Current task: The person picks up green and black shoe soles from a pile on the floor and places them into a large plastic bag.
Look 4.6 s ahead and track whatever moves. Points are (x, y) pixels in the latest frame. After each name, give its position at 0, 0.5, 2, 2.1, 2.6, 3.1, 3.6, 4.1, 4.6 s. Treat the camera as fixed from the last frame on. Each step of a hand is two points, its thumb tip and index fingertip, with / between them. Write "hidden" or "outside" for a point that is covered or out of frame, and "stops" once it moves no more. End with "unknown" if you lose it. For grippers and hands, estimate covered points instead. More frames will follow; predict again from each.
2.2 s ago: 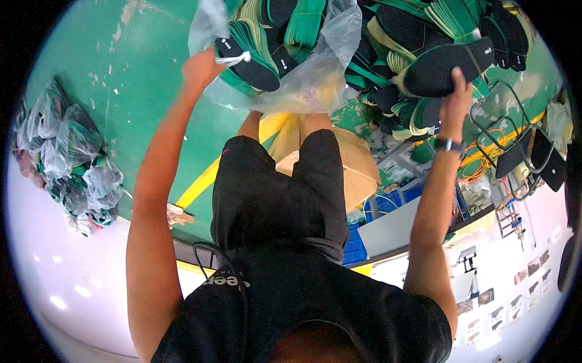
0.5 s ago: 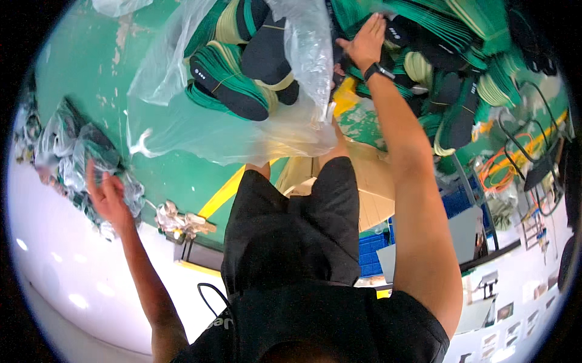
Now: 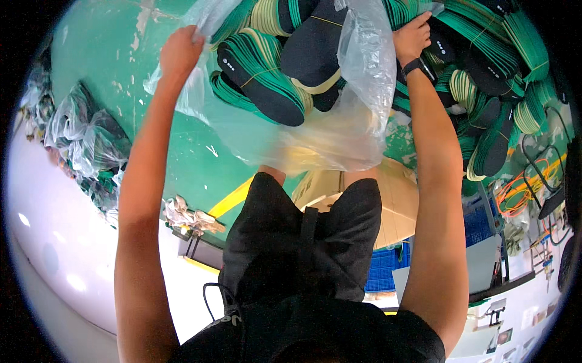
large clear plastic bag: (286, 86) (261, 62) (312, 43) (309, 41) (285, 32) (282, 78) (266, 96) (285, 77) (292, 52)
bundle of green and black soles: (405, 13) (382, 115) (254, 18) stops
bundle of green and black soles: (526, 44) (526, 44) (517, 37) hidden hidden (522, 121) (254, 90) (257, 109) (257, 109)
left hand: (204, 37)/(190, 20) outside (180, 16)/(178, 10) (168, 18)/(169, 6) (172, 55)/(150, 34) (201, 114)/(197, 117) (189, 137)/(194, 131) (191, 136)/(191, 130) (165, 125)/(165, 116)
right hand: (388, 26)/(428, 15) (366, 157)/(413, 67) unknown

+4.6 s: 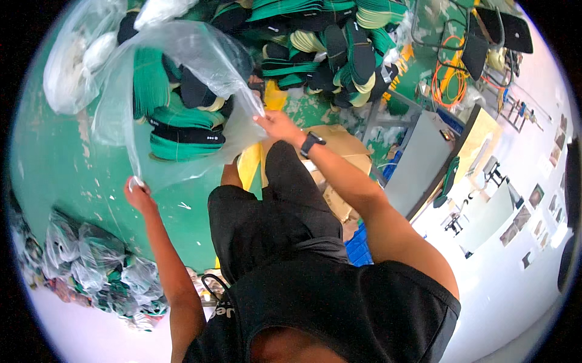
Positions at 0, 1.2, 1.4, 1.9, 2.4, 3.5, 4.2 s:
large clear plastic bag: (177, 102) (181, 115) (177, 129) (175, 130) (181, 108) (181, 102) (183, 109)
bundle of green and black soles: (360, 56) (351, 62) (319, 88) (181, 114) stops
left hand: (135, 191)/(132, 186) (144, 191)/(147, 189) (142, 190)/(144, 184) (142, 188)/(145, 179) (145, 183)/(152, 180) (162, 191)/(165, 183) (153, 193)/(155, 185)
right hand: (255, 115)/(263, 119) (347, 62)/(355, 58) (321, 98)/(322, 78) (203, 105)/(217, 75) (256, 76)/(264, 81) outside outside

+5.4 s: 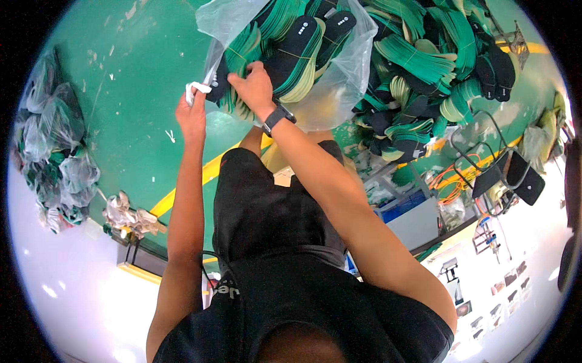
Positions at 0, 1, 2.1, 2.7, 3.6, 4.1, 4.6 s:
large clear plastic bag: (291, 59) (308, 56) (300, 49) (285, 62) (286, 48) (277, 45) (258, 60)
bundle of green and black soles: (236, 71) (265, 64) stops
bundle of green and black soles: (414, 64) (414, 54) (333, 33) stops
left hand: (202, 87)/(206, 86) (276, 32)/outside outside (265, 23)/(254, 13) outside (252, 114)/(232, 117) (243, 144)/(243, 143)
right hand: (230, 80)/(252, 72) (415, 72)/(426, 46) (304, 75)/(327, 77) (323, 126)/(320, 137) (337, 130)/(331, 136) (347, 126)/(349, 128) (422, 87)/(442, 65)

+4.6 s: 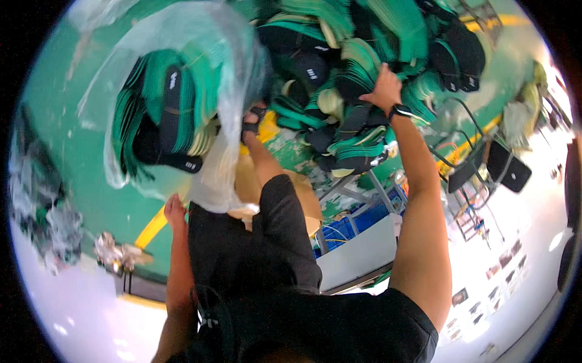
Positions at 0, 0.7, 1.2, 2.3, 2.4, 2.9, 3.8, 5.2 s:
large clear plastic bag: (177, 104) (199, 118) (202, 113) (171, 115) (166, 115) (183, 109) (193, 100) (169, 115)
bundle of green and black soles: (359, 71) (353, 81) (360, 76) (149, 115) stops
bundle of green and black soles: hidden hidden hidden (361, 147) (361, 147) (361, 147) (357, 145) (201, 116)
left hand: (177, 193)/(179, 190) (155, 188)/(144, 190) (124, 139)/(125, 140) (98, 146)/(102, 149) (96, 146)/(101, 149) (91, 158)/(94, 164) (94, 159)/(96, 169) (94, 147)/(99, 150)
right hand: (365, 98)/(390, 66) (371, 99)/(371, 70) (363, 101)/(387, 83) (215, 165)/(225, 169) (222, 166)/(230, 171) (310, 166)/(309, 166) (367, 145)/(361, 141) (241, 150)/(265, 147)

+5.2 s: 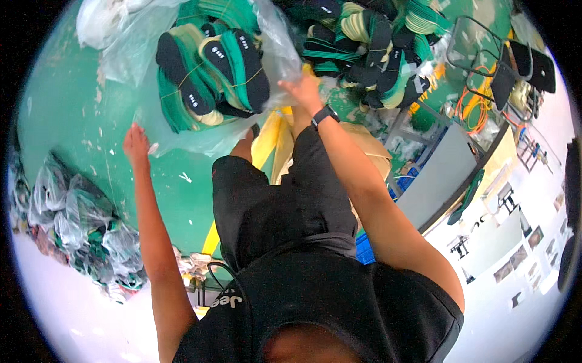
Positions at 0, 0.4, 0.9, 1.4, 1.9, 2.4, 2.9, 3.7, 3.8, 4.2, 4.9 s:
large clear plastic bag: (205, 74) (210, 65) (210, 66) (204, 64) (203, 64) (200, 75) (195, 75) (210, 57) (210, 55) (216, 66) (219, 72)
bundle of green and black soles: (366, 27) (366, 27) (365, 26) (362, 28) (358, 33) (360, 21) (222, 49) (177, 45) (181, 39) (202, 38) (196, 40)
bundle of green and black soles: (329, 53) (329, 53) (329, 53) (329, 53) (329, 53) (329, 53) (329, 53) (329, 53) (329, 53) (329, 53) (315, 44)
left hand: (135, 127)/(141, 130) (121, 131)/(125, 137) (130, 148)/(134, 158) (139, 144)/(144, 157) (137, 145)/(141, 159) (138, 153)/(134, 154) (135, 130)/(145, 134) (127, 28)/(134, 30) (130, 26)/(136, 28) (147, 40)/(153, 33) (193, 125)/(154, 121)
right hand: (283, 81)/(305, 73) (306, 79)/(310, 88) (369, 55)/(386, 39) (362, 56)/(372, 29) (357, 61)/(364, 36) (353, 42)/(378, 30) (237, 60)/(246, 36) (177, 17)/(176, 26) (180, 16)/(189, 18) (179, 42)/(188, 12) (293, 50)/(325, 64)

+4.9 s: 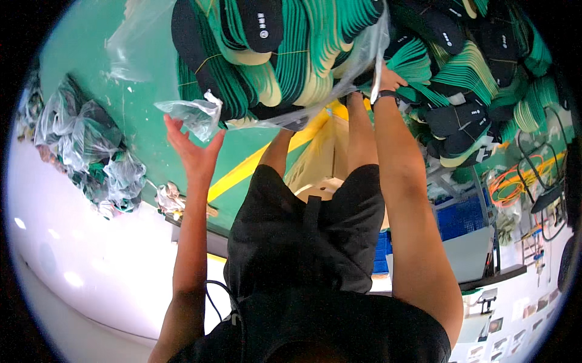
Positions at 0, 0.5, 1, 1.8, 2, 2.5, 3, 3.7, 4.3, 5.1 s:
large clear plastic bag: (273, 62) (257, 60) (265, 70) (269, 62) (269, 56) (273, 62) (271, 54) (273, 68) (272, 97) (266, 82)
bundle of green and black soles: (407, 64) (394, 78) (131, 171) (59, 212) (59, 212) (59, 212) (59, 212) (59, 212) (115, 251) (304, 149)
left hand: (219, 129)/(167, 114) (161, 141)/(161, 129) (169, 149)/(167, 140) (148, 135)/(152, 128) (156, 130)/(163, 133) (158, 135)/(162, 127) (164, 141)/(172, 134) (189, 170)/(202, 166) (154, 168)/(165, 170) (151, 165)/(161, 169)
right hand: (378, 53)/(405, 86) (397, 83)/(405, 83) (184, 85)/(207, 61) (369, 72)/(385, 76) (365, 80)/(367, 90) (361, 107)/(362, 127) (354, 110)/(362, 129) (241, 104)/(293, 61) (197, 132)/(255, 72) (337, 64)/(348, 70)

